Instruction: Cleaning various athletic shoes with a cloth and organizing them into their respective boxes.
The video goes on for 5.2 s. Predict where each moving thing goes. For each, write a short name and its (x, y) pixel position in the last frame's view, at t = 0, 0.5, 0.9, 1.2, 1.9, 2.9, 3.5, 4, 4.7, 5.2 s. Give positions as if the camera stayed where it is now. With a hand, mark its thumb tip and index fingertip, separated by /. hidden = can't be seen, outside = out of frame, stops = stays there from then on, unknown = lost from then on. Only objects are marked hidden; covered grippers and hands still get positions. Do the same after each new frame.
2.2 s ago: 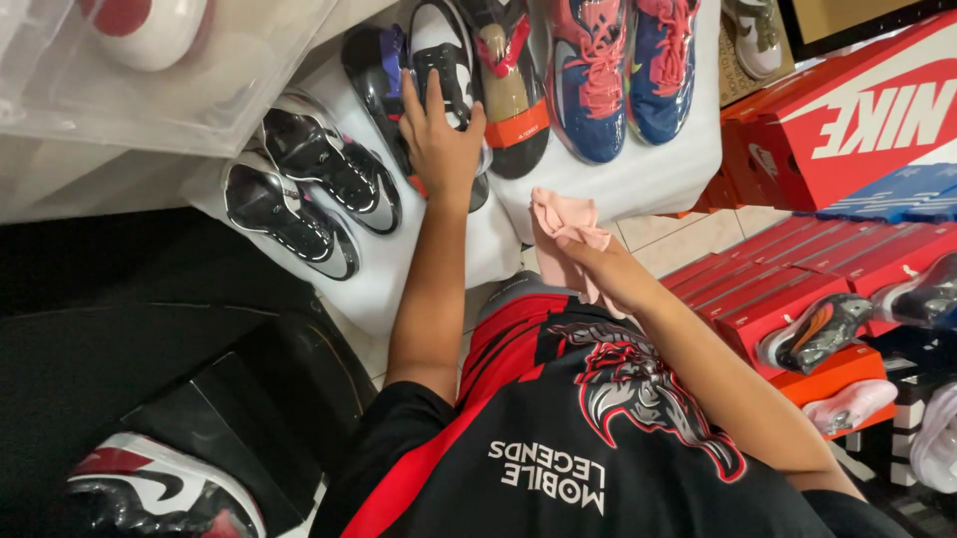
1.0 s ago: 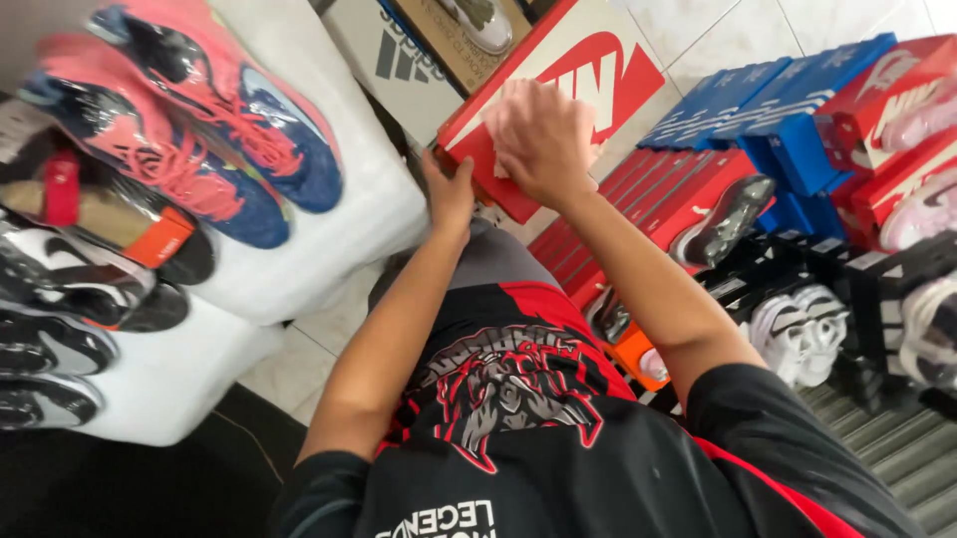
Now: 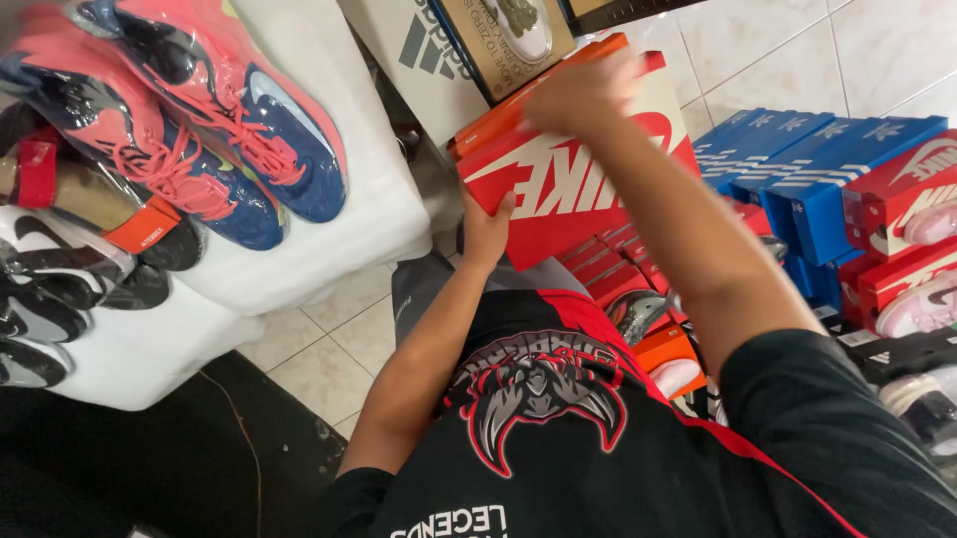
pink cleaning cloth: (601, 82) (640, 62) (597, 81) (572, 100) (573, 198) (626, 206) (686, 131) (694, 146) (695, 202) (601, 241)
red Nike shoebox with white logo: (576, 172) (569, 176) (570, 178) (574, 173) (586, 171) (592, 175) (586, 177) (585, 172) (600, 176) (597, 181)
left hand: (508, 192)/(477, 167) (500, 189)/(473, 172) (496, 190)/(469, 173) (496, 189)/(467, 170) (491, 196)/(448, 161) (492, 192)/(452, 162) (491, 191)/(453, 161) (491, 190)/(453, 158) (502, 192)/(493, 139) (558, 142)/(539, 119)
right hand: (520, 123)/(545, 112) (558, 86)/(589, 83) (521, 107)/(548, 105) (507, 133)/(535, 109) (538, 207)/(538, 167) (604, 259)/(574, 174) (641, 139)/(702, 100) (679, 123)/(678, 121) (718, 182)/(715, 174) (612, 221)/(632, 218)

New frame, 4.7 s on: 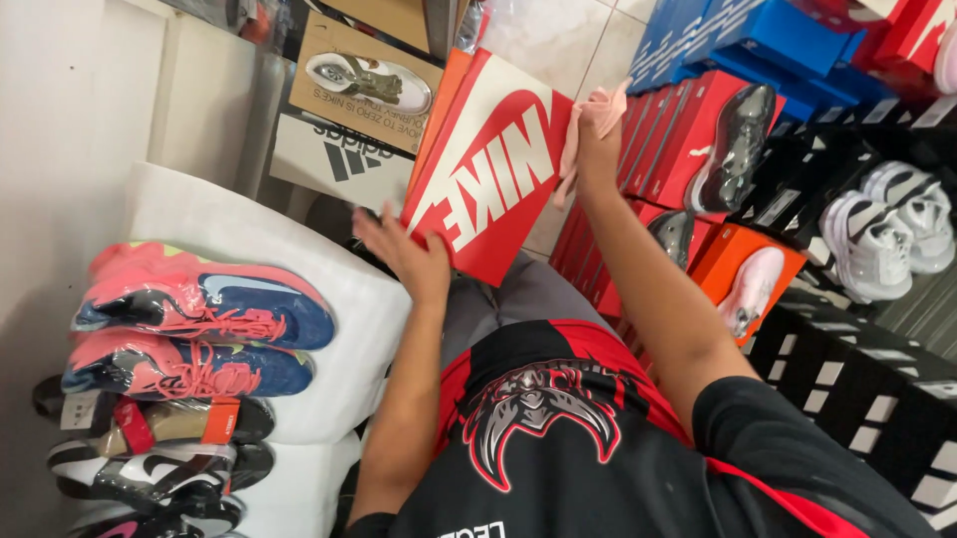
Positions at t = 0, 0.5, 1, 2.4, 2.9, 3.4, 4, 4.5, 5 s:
pink cleaning cloth: (589, 131) (537, 218) (506, 263) (509, 261) (531, 265) (424, 306) (480, 309) (467, 289) (397, 232)
left hand: (428, 235)/(388, 204) (449, 166)/(429, 157) (442, 165)/(426, 159) (440, 169)/(424, 159) (474, 213)/(437, 168) (409, 291)/(388, 282) (432, 274)/(418, 258) (425, 267)/(426, 257) (410, 224)/(394, 214)
right hand: (585, 106)/(595, 94) (529, 197)/(553, 180) (496, 240)/(527, 226) (493, 245)/(502, 236) (551, 237)/(521, 229) (466, 228)/(464, 170) (466, 233)/(465, 175) stops

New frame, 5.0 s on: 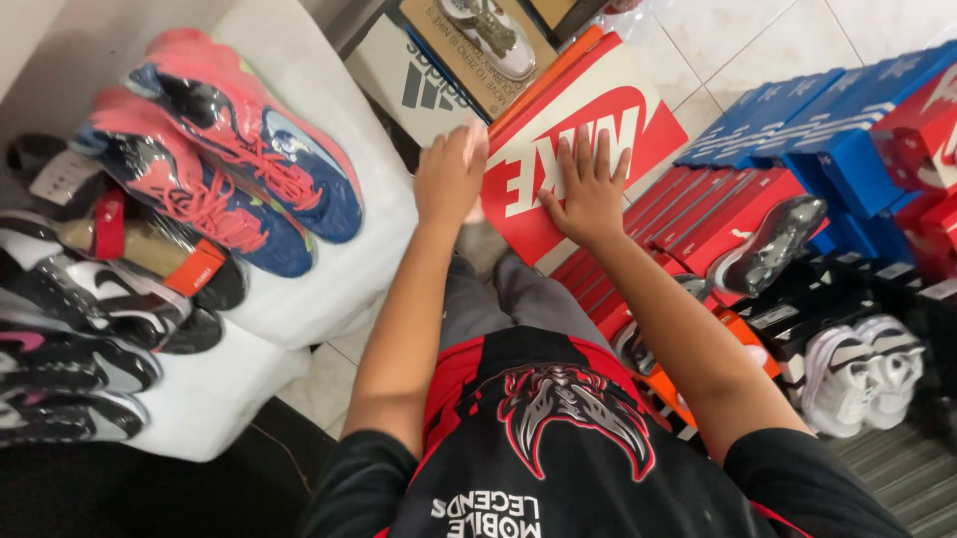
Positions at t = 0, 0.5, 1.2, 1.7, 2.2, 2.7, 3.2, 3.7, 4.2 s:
pink cleaning cloth: (470, 157) (461, 184) (689, 218) (702, 214) (700, 229) (697, 174) (700, 216) (681, 221) (665, 250)
red Nike shoebox with white logo: (576, 152) (587, 152) (647, 202) (664, 209) (641, 199) (622, 199) (633, 195) (619, 202) (629, 195)
left hand: (490, 152)/(472, 140) (509, 163)/(517, 165) (699, 233)/(722, 195) (700, 232)/(722, 198) (698, 256)/(726, 252) (716, 200)/(733, 192) (686, 241)/(709, 243) (665, 245)/(691, 246) (655, 259)/(668, 255)
right hand: (537, 190)/(561, 138) (585, 198)/(611, 148) (725, 301)/(752, 269) (724, 310)/(757, 282) (719, 304)/(744, 273) (705, 293)/(725, 259) (724, 287)/(731, 251) (710, 290)/(722, 256) (713, 287)/(730, 254)

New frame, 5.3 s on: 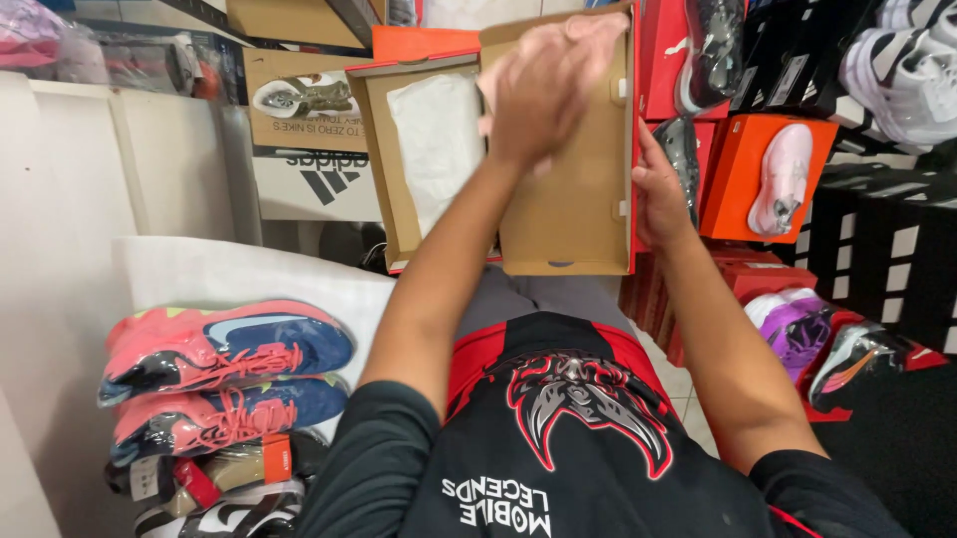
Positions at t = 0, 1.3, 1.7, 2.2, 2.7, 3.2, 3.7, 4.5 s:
pink cleaning cloth: (561, 67) (446, 277) (466, 483) outside outside outside outside (407, 373)
red Nike shoebox with white logo: (490, 152) (408, 188) (352, 423) outside outside outside outside outside
left hand: (587, 110)/(595, 74) (394, 265)/(392, 257) (403, 505)/(381, 470) outside outside outside outside (404, 395)/(373, 359)
right hand: (627, 170)/(635, 111) (466, 90)/(468, 36) (374, 273)/(328, 221) outside outside outside outside (425, 391)/(396, 338)

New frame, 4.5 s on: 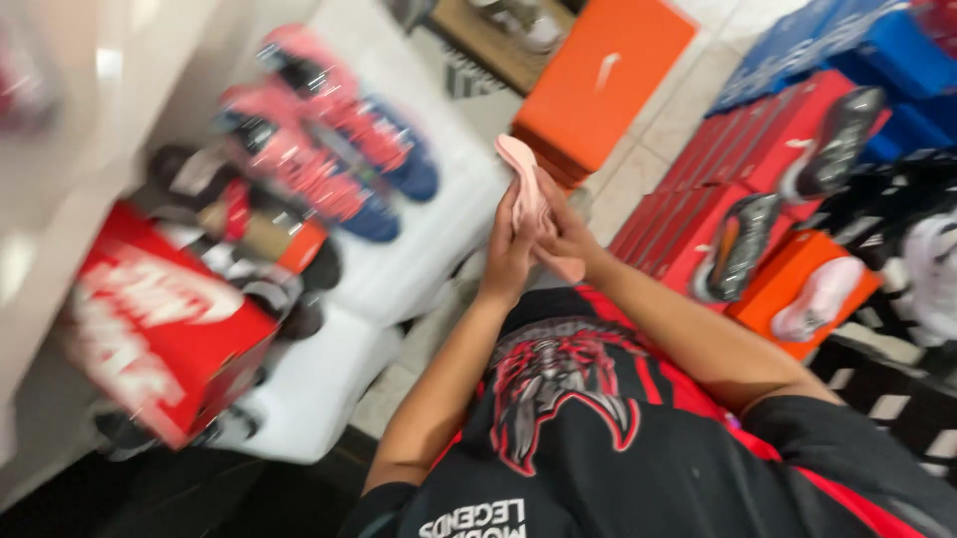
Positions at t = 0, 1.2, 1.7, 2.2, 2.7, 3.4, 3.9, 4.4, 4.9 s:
pink cleaning cloth: (531, 206) (547, 85) (553, 106) (553, 74) (604, 21) (588, 55) (600, 21) (609, 16) (587, 47)
left hand: (528, 215)/(510, 178) (534, 130)/(516, 132) (548, 147)/(529, 144) (542, 130)/(520, 138) (539, 125)/(518, 133) (539, 123)/(514, 131) stops
right hand: (531, 234)/(534, 176) (545, 107)/(543, 71) (527, 120)/(538, 117) (532, 78)/(555, 78) (571, 20)/(599, 24) (560, 54)/(576, 58) (563, 27)/(597, 27) (571, 18)/(605, 21) (556, 54)/(570, 59)

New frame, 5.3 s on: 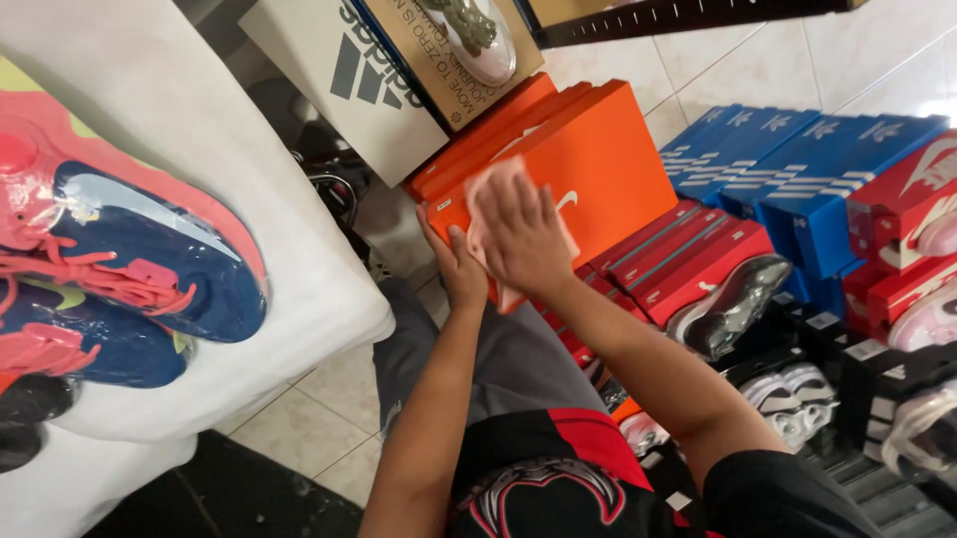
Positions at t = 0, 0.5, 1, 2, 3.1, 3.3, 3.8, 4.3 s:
pink cleaning cloth: (508, 209) (504, 219) (501, 208) (643, 163) (684, 198) (651, 149) (655, 156) (629, 238)
orange Nike shoebox: (556, 191) (564, 193) (570, 196) (561, 210) (587, 193) (587, 197) (588, 193) (597, 198)
left hand: (452, 226)/(418, 209) (453, 228)/(419, 204) (454, 229)/(424, 203) (463, 224)/(437, 208) (582, 200)/(579, 162) stops
right hand: (490, 230)/(483, 182) (485, 237)/(482, 188) (478, 210)/(495, 163) (631, 130)/(633, 115) (666, 164)/(654, 146) (639, 114)/(624, 97) (638, 133)/(640, 93) (631, 214)/(640, 203)

